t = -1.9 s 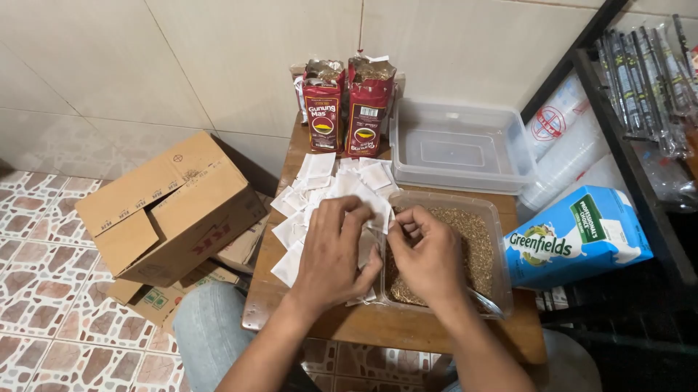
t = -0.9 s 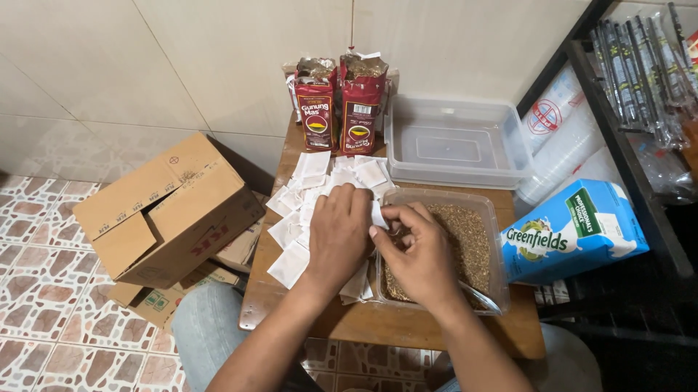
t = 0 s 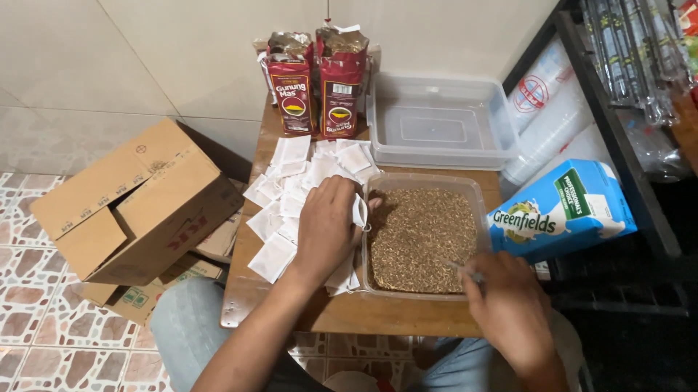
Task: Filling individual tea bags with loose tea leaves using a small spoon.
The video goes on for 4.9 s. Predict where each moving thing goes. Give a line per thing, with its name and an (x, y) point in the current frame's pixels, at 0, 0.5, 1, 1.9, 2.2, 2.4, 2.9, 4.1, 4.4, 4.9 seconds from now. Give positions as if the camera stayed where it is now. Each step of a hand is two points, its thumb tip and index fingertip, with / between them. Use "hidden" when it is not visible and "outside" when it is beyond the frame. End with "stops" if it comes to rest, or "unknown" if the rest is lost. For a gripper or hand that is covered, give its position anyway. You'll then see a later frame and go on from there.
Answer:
white paper tea bag: (359, 212) (368, 221) (379, 221) (409, 228) (419, 229) (424, 232) (424, 229) (395, 224) (408, 230) (419, 231)
long metal spoon: (467, 270) (483, 236) (487, 244) (514, 234) (497, 230) (488, 222) (487, 226) (509, 251) (506, 236) (482, 229)
left hand: (341, 224)/(350, 207) (382, 216)/(364, 211) (359, 230)/(372, 207) (390, 232)/(403, 213) (410, 245)/(414, 217) (416, 246)/(419, 218) (412, 240)/(417, 222) (381, 230)/(389, 214) (392, 236)/(402, 221) (409, 243)/(412, 224)
right hand: (464, 277)/(473, 278) (501, 240)/(490, 241) (507, 234)/(486, 248) (541, 221)/(517, 234) (526, 215)/(503, 227) (508, 199)/(482, 239) (500, 209)/(478, 245) (532, 239)/(510, 246) (531, 219)/(506, 233) (502, 213)/(476, 238)

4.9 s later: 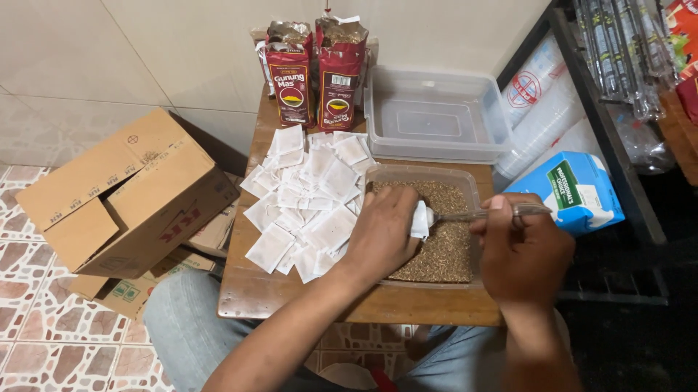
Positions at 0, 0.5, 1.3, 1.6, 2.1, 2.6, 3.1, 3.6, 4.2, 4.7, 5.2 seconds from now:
white paper tea bag: (419, 220) (411, 216) (403, 214) (407, 217) (418, 222) (413, 219) (405, 218) (398, 213) (415, 218) (418, 221) (413, 216)
long metal spoon: (484, 213) (511, 220) (493, 247) (512, 236) (482, 216) (507, 220) (509, 228) (483, 239) (518, 223) (487, 214) (485, 215)
left hand: (408, 232)/(412, 213) (407, 218)/(408, 209) (391, 222)/(399, 200) (400, 221)/(403, 210) (411, 227)/(415, 214) (413, 221)/(413, 215) (433, 217)/(415, 215) (416, 212)/(399, 200) (400, 225)/(412, 209) (413, 228)/(422, 212) (419, 216)/(417, 210)
right hand: (502, 200)/(476, 224) (555, 208)/(529, 219) (512, 239)/(493, 246) (538, 223)/(515, 232) (498, 202)/(471, 230) (548, 206)/(519, 220) (549, 223)/(522, 230) (506, 230)/(483, 244) (546, 210)/(520, 221) (510, 195)/(483, 226) (503, 201)/(485, 218)

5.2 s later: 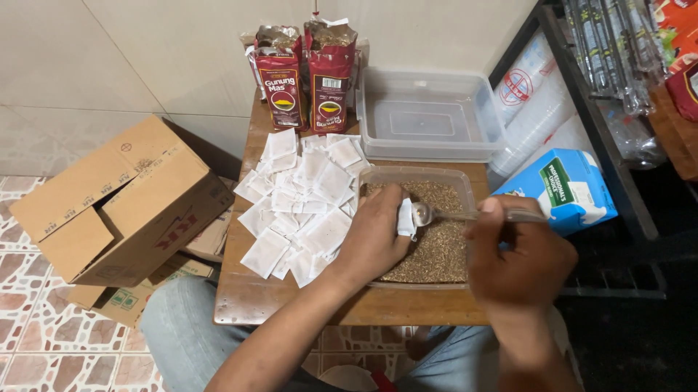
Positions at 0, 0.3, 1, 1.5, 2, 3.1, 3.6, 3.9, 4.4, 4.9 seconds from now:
white paper tea bag: (406, 218) (401, 215) (393, 216) (398, 216) (409, 224) (386, 211) (404, 219) (410, 223) stops
long metal spoon: (476, 216) (501, 217) (477, 236) (514, 229) (474, 218) (478, 238) (506, 219) (483, 213) (477, 213) (473, 219)
left hand: (412, 217)/(410, 212) (416, 216)/(406, 209) (423, 217)/(401, 211) (396, 220)/(398, 206) (410, 226)/(411, 215) (408, 207)/(391, 202) (405, 220)/(407, 208) (408, 225)/(410, 216) (413, 222)/(414, 213) (418, 228)/(419, 213)
right hand: (493, 201)/(476, 219) (542, 201)/(518, 212) (500, 223)/(480, 236) (544, 214)/(521, 227) (494, 202)/(477, 216) (502, 225)/(480, 240) (535, 207)/(511, 218) (509, 194)/(482, 227) (498, 195)/(473, 226) (489, 207)/(479, 210)

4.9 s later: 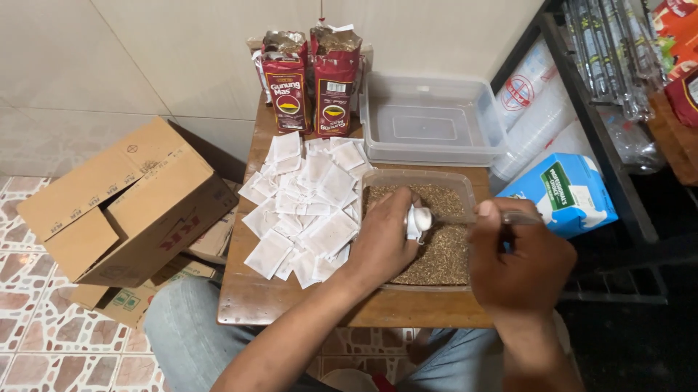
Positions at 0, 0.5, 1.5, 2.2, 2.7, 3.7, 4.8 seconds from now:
white paper tea bag: (412, 223) (402, 218) (412, 225) (413, 226) (402, 222) (400, 217) (426, 208)
long metal spoon: (474, 220) (536, 235) (499, 219) (472, 221) (520, 228) (470, 270) (470, 270)
left hand: (420, 229)/(420, 214) (432, 213)/(414, 215) (413, 234)/(419, 214) (423, 232)/(420, 210) (424, 222)/(408, 198) (416, 222)/(403, 188) (413, 200)/(419, 199)
right hand: (490, 208)/(480, 211) (582, 230)/(557, 236) (529, 201)/(507, 215) (487, 209)/(475, 218) (562, 221)/(538, 227) (439, 239)/(446, 220) (444, 200)/(448, 193)

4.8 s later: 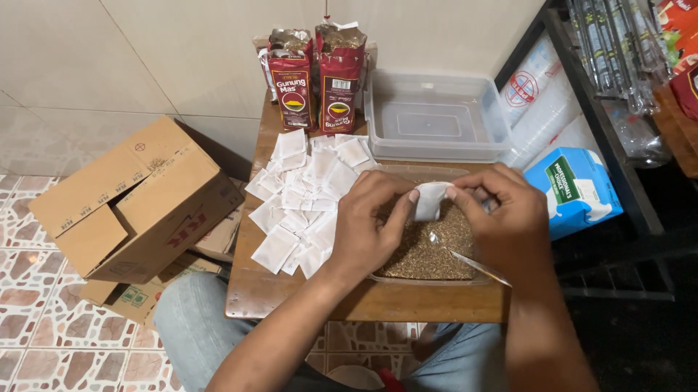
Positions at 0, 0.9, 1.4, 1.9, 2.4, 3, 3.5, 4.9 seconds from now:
white paper tea bag: (430, 201) (437, 202) (440, 210) (441, 208) (441, 204) (436, 202) (442, 212) (438, 193)
left hand: (417, 194)/(422, 193) (434, 193)/(439, 188) (439, 196)/(444, 194) (439, 201)/(445, 194) (438, 197)/(436, 195) (451, 212)/(445, 202) (434, 191)/(443, 193) (451, 209)/(444, 193)
right hand: (448, 194)/(452, 187) (450, 193)/(447, 186) (449, 205)/(448, 201) (450, 208)/(449, 195) (446, 200)/(445, 189) (458, 189)/(454, 186) (452, 198)/(451, 188) (457, 185)/(457, 180)

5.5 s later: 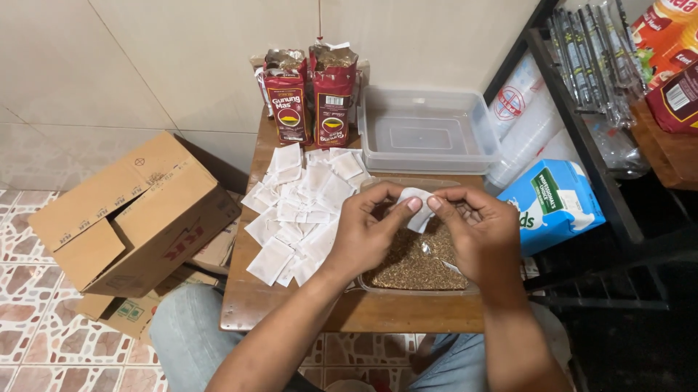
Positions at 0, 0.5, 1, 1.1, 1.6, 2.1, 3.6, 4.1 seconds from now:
white paper tea bag: (417, 209) (419, 210) (421, 198) (428, 194) (425, 205) (426, 214) (426, 213) (426, 208)
left hand: (420, 201)/(418, 196) (415, 189)/(419, 193) (444, 233)/(409, 166) (444, 231)/(412, 165) (440, 222)/(454, 208) (425, 194)/(425, 199) (426, 198)/(421, 197) (425, 199)/(419, 201)
right hand: (432, 199)/(432, 193) (432, 197)/(428, 194) (441, 191)/(442, 185) (443, 187)/(444, 181) (449, 192)/(444, 184) (433, 201)/(434, 197) (438, 204)/(438, 204) (439, 204)/(437, 204)

